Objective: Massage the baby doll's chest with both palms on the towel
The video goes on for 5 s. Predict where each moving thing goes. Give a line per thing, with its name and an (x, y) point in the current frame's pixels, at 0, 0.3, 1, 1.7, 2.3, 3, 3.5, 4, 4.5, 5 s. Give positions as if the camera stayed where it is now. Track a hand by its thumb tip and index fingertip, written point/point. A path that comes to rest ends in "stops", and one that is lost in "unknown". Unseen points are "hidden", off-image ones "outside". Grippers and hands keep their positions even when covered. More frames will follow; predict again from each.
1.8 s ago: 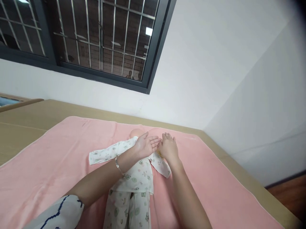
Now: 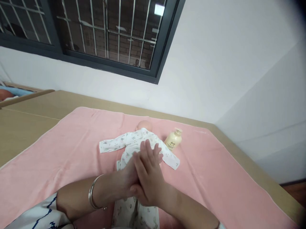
baby doll in white patterned pajamas: (135, 157) (135, 157) (138, 164) (138, 164) (139, 164) (140, 165) (139, 165) stops
right hand: (127, 185)/(135, 153) (125, 199)/(121, 170) (143, 142)/(145, 135) (142, 145)/(144, 137) (145, 143)/(144, 136) (148, 138)/(146, 134) (147, 140)/(147, 133) (142, 145)/(142, 137) (142, 143)/(143, 136) (140, 146)/(141, 137)

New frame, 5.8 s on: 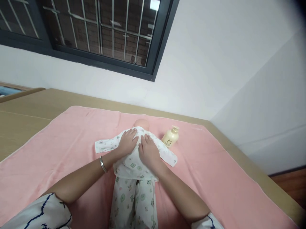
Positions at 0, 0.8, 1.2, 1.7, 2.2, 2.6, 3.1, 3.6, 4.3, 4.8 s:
left hand: (137, 137)/(138, 131) (137, 141)/(139, 135) (136, 136)/(136, 130) (137, 137)/(137, 131) (135, 135)/(136, 133) (139, 143)/(141, 136) (138, 142)/(140, 136) (137, 138)/(138, 132) (136, 138)/(138, 133) (137, 140)/(140, 134)
right hand: (140, 143)/(141, 135) (142, 139)/(142, 133) (141, 142)/(140, 135) (143, 138)/(145, 131) (140, 144)/(142, 135) (143, 137)/(144, 132) (144, 138)/(144, 132) (143, 139)/(142, 132) (142, 139)/(141, 131) (146, 140)/(140, 132)

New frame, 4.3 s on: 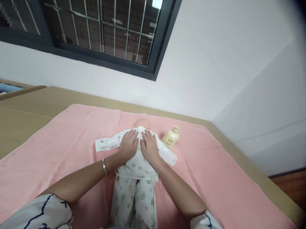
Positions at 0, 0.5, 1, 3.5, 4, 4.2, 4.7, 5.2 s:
left hand: (137, 138)/(139, 133) (138, 140)/(140, 133) (159, 132)/(164, 132) (158, 209)/(173, 175) (167, 167)/(166, 149) unknown
right hand: (143, 139)/(142, 131) (147, 139)/(141, 131) (183, 128)/(180, 116) unknown

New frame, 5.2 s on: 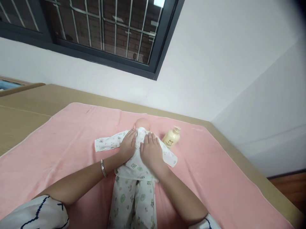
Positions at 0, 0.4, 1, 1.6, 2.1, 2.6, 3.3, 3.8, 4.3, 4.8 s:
left hand: (135, 136)/(138, 131) (135, 137)/(138, 131) (137, 140)/(140, 133) (139, 142)/(142, 134) (140, 142)/(142, 134) (138, 137)/(139, 130) (138, 138)/(139, 132) (140, 143)/(142, 135) (140, 142)/(142, 135) (139, 137)/(139, 130)
right hand: (142, 142)/(146, 134) (144, 138)/(148, 131) (144, 139)/(147, 132) (145, 137)/(146, 131) (145, 136)/(147, 130) (143, 139)/(144, 132) (143, 140)/(146, 132) (145, 136)/(147, 130) (146, 135)/(147, 131) (143, 139)/(143, 132)

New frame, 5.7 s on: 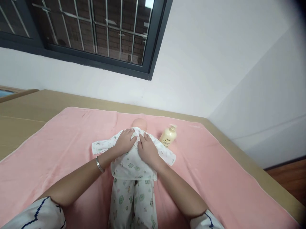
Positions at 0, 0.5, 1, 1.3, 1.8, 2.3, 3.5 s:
left hand: (136, 136)/(136, 131) (135, 135)/(137, 133) (135, 137)/(137, 133) (135, 137)/(137, 131) (134, 137)/(135, 131) (132, 136)/(133, 130) (157, 117)/(165, 121)
right hand: (139, 141)/(139, 133) (137, 144)/(139, 135) (139, 143)/(140, 134) (140, 137)/(141, 131) (141, 137)/(141, 129) (138, 140)/(138, 131) (170, 130)/(169, 124)

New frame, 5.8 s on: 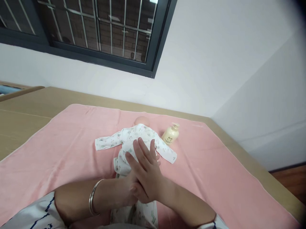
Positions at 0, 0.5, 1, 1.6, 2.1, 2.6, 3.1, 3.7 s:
baby doll in white patterned pajamas: (131, 158) (131, 158) (131, 158) (138, 160) stops
right hand: (129, 188)/(128, 154) (116, 192)/(129, 158) (136, 150)/(140, 130) (141, 136)/(145, 129) (141, 136)/(141, 128) (139, 138)/(137, 131) (140, 144)/(141, 135) (142, 139)/(143, 133)

